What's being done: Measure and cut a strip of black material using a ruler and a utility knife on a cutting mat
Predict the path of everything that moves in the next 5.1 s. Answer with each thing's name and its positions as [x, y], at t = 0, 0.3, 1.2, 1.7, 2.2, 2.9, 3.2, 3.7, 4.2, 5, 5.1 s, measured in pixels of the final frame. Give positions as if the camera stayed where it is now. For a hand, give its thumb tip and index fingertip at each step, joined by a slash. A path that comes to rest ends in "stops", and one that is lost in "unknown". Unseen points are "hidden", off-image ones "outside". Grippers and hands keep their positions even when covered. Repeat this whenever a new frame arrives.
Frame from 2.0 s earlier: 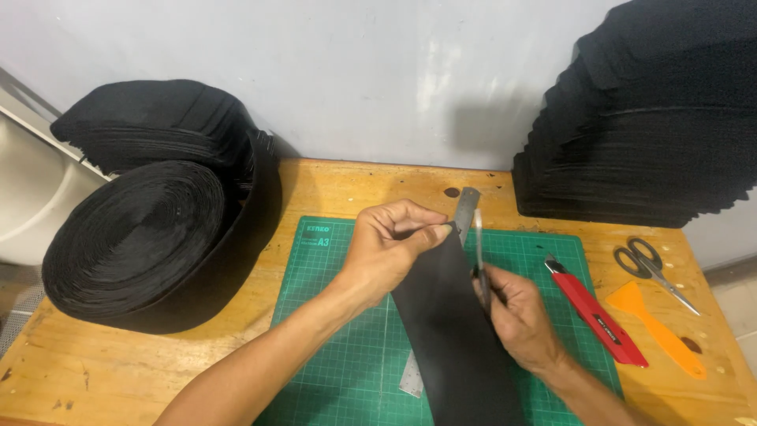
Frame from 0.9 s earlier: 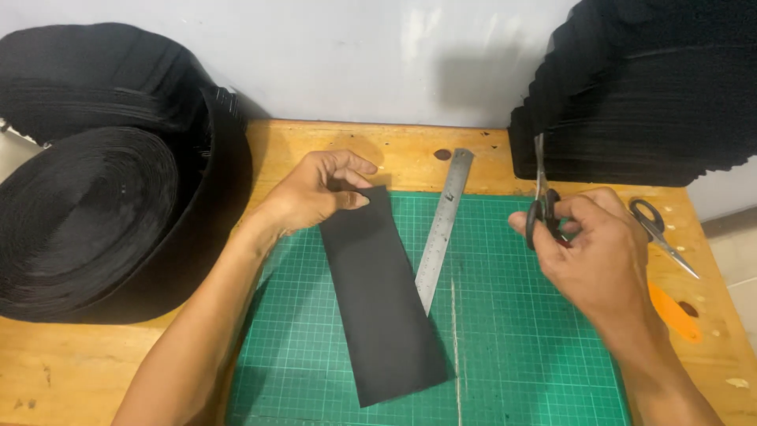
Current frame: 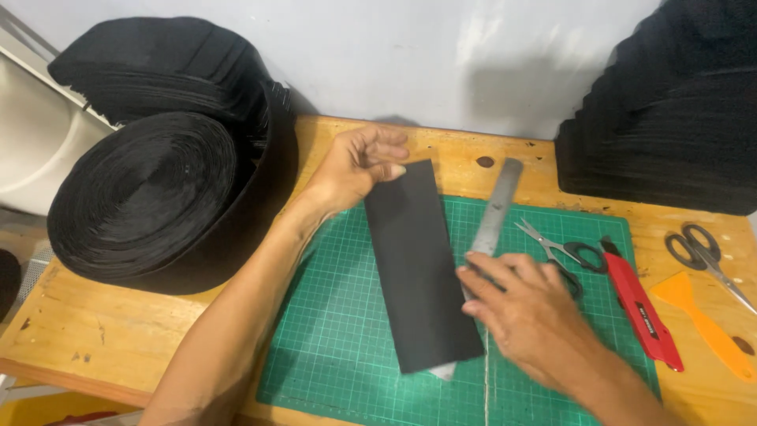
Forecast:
black material strip: [420, 267] [414, 238] [438, 223] [455, 174] [436, 143] [434, 180] [427, 222] [429, 227] [441, 255] [415, 294] [414, 298]
steel ruler: [479, 260] [536, 288] [546, 289] [546, 289] [545, 297] [530, 292] [533, 288] [543, 297] [545, 294] [547, 265] [545, 267]
left hand: [400, 171]/[405, 143] [388, 147]/[386, 116] [402, 129]/[394, 98] [450, 178]/[441, 148] [428, 166]/[420, 136] [427, 183]/[430, 145] [417, 223]/[396, 128] [416, 253]/[409, 124] [432, 282]/[461, 217] [455, 282]/[409, 251] [443, 284]/[425, 231]
right hand: [470, 308]/[460, 272] [501, 293]/[525, 299] [491, 287]/[488, 280] [501, 297]/[501, 248] [530, 292]/[552, 288] [528, 271]/[543, 247] [511, 279]/[531, 262] [535, 302]/[549, 275] [531, 295]/[548, 300] [535, 259]/[535, 251] [535, 258]/[534, 246]

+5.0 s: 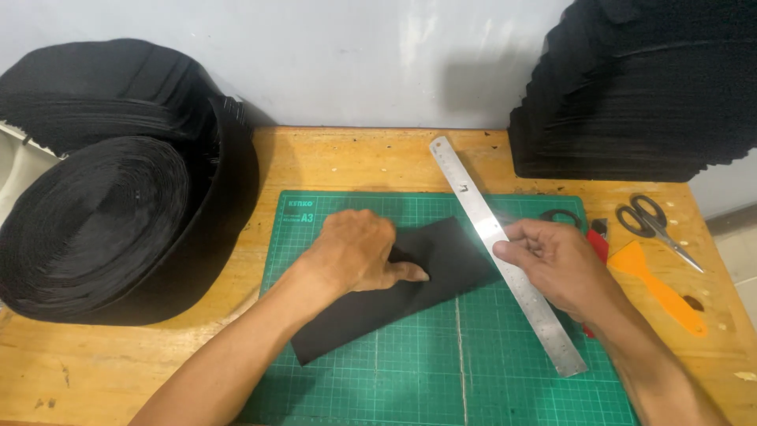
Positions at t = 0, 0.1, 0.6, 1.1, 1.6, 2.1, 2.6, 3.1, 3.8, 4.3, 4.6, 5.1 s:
black material strip: [384, 296] [383, 299] [392, 274] [398, 265] [362, 270] [408, 274] [420, 273] [419, 273] [419, 273] [419, 273] [423, 270] [466, 236]
steel ruler: [504, 252] [502, 254] [503, 247] [491, 250] [505, 242] [514, 238] [503, 234] [465, 253] [412, 239] [357, 232] [350, 233] [362, 277]
left hand: [421, 279]/[375, 254] [408, 282]/[388, 232] [392, 255]/[420, 248] [434, 263]/[434, 273] [411, 253]/[392, 243] [406, 208]/[397, 199] [406, 232]/[382, 177] [403, 189]/[380, 180] [436, 249]/[439, 245] [371, 237]/[381, 238] [373, 237]/[381, 232] [396, 282]/[409, 264]
right hand: [493, 248]/[493, 240] [493, 246]/[492, 236] [497, 242]/[493, 230] [486, 245]/[481, 235] [500, 239]/[493, 232] [508, 233]/[504, 228] [503, 238]/[498, 231] [473, 262]/[461, 246] [473, 279]/[455, 261] [466, 296]/[485, 244] [454, 294]/[479, 244] [498, 260]/[500, 224]

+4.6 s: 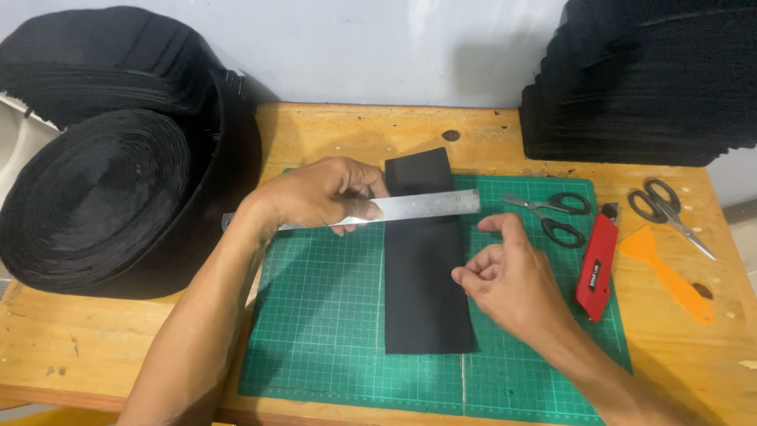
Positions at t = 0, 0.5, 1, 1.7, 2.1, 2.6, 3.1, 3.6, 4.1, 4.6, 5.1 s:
black material strip: [426, 251] [471, 218] [468, 218] [479, 212] stops
steel ruler: [352, 212] [364, 257] [370, 280] [387, 285] [389, 290] stops
left hand: [376, 216]/[384, 211] [398, 262]/[412, 244] [402, 299]/[402, 291] [417, 300]/[412, 293] [420, 303]/[428, 286] [419, 299]/[435, 284] stops
right hand: [457, 276]/[484, 226] [504, 242]/[507, 206] [505, 246]/[496, 242] [507, 238]/[496, 235] [508, 243]/[498, 235] [505, 243]/[497, 234] [508, 242]/[498, 234] [507, 293]/[500, 257] [507, 295]/[510, 293] stops

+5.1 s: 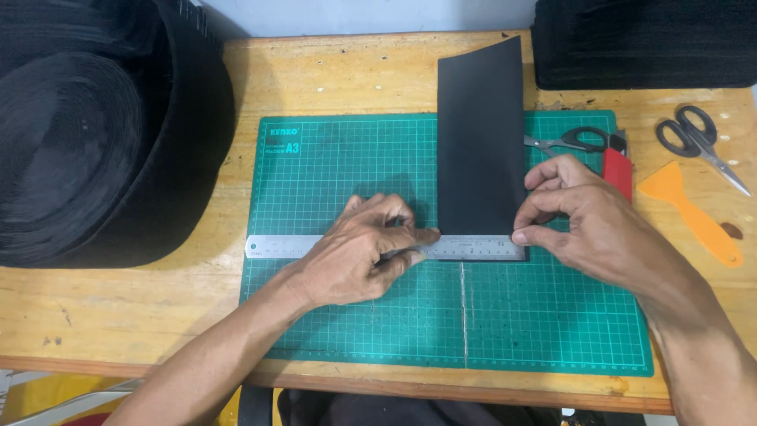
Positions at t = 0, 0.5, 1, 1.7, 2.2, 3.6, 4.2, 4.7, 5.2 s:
left hand: [415, 258]/[438, 237] [413, 258]/[438, 237] [413, 259]/[438, 236] [412, 258]/[438, 237] [414, 258]/[425, 250] [413, 259]/[424, 252] [412, 260]/[423, 258] [409, 259]/[428, 253] [419, 262]/[430, 250]

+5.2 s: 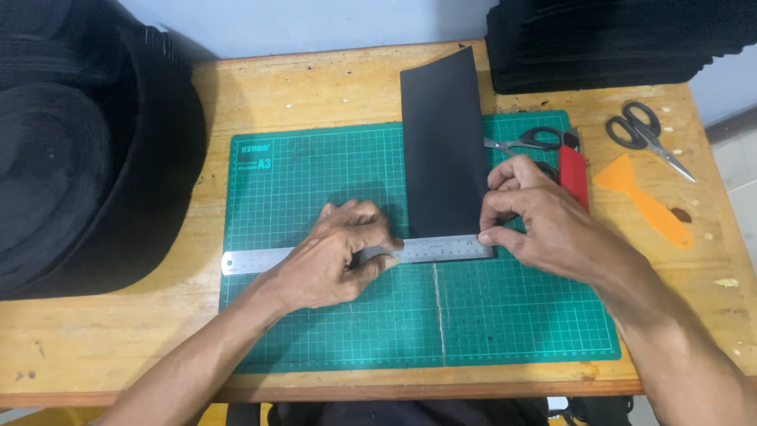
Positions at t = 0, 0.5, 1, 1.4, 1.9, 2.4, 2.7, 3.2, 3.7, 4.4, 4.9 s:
red utility knife: [574, 178] [574, 178] [574, 178] [574, 178] [574, 178] [574, 178] [572, 200] [631, 246] [629, 310] [553, 304] [623, 330]
left hand: [391, 265]/[401, 253] [390, 263]/[399, 252] [386, 264]/[407, 249] [387, 264]/[406, 249] [410, 252]/[417, 246] [450, 249]/[471, 246] [450, 248]/[464, 252] [456, 270]/[466, 251] [454, 258]/[466, 255] stops
right hand: [481, 242]/[487, 242] [482, 242]/[487, 244] [482, 242]/[486, 242] [481, 241]/[487, 240] [480, 241]/[488, 245] [483, 235]/[484, 224] [555, 176]/[571, 165] [651, 205]/[629, 180] [650, 286]/[625, 241] [568, 314]/[590, 242] [573, 312]/[579, 257]

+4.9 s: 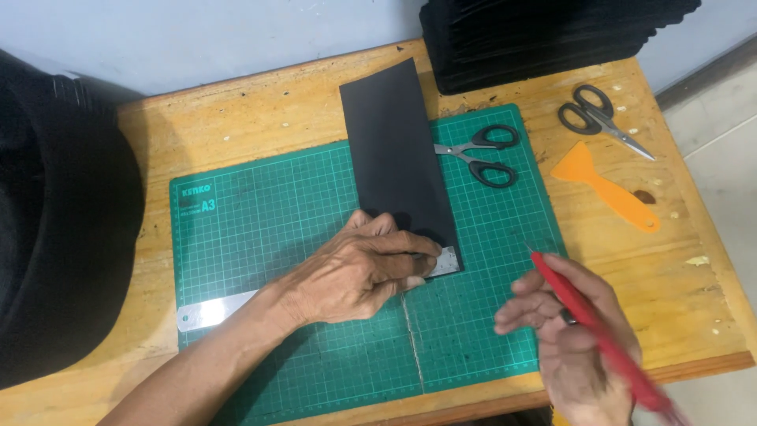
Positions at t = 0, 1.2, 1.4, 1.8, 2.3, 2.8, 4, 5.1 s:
red utility knife: [601, 331] [568, 335] [555, 334] [548, 332] [539, 333] [556, 338] [495, 331] [614, 330]
left hand: [415, 278]/[432, 277] [411, 270]/[430, 276] [411, 272]/[429, 275] [409, 271]/[428, 277] [414, 279]/[430, 276] [410, 282]/[429, 273] [342, 285]/[354, 270] [408, 279]/[437, 282]
right hand: [547, 322]/[548, 260] [506, 292]/[513, 261] [493, 295]/[495, 272] [489, 293]/[494, 271] [482, 296]/[487, 274] [499, 300]/[516, 270] [482, 309]/[448, 285] [543, 280]/[546, 260]

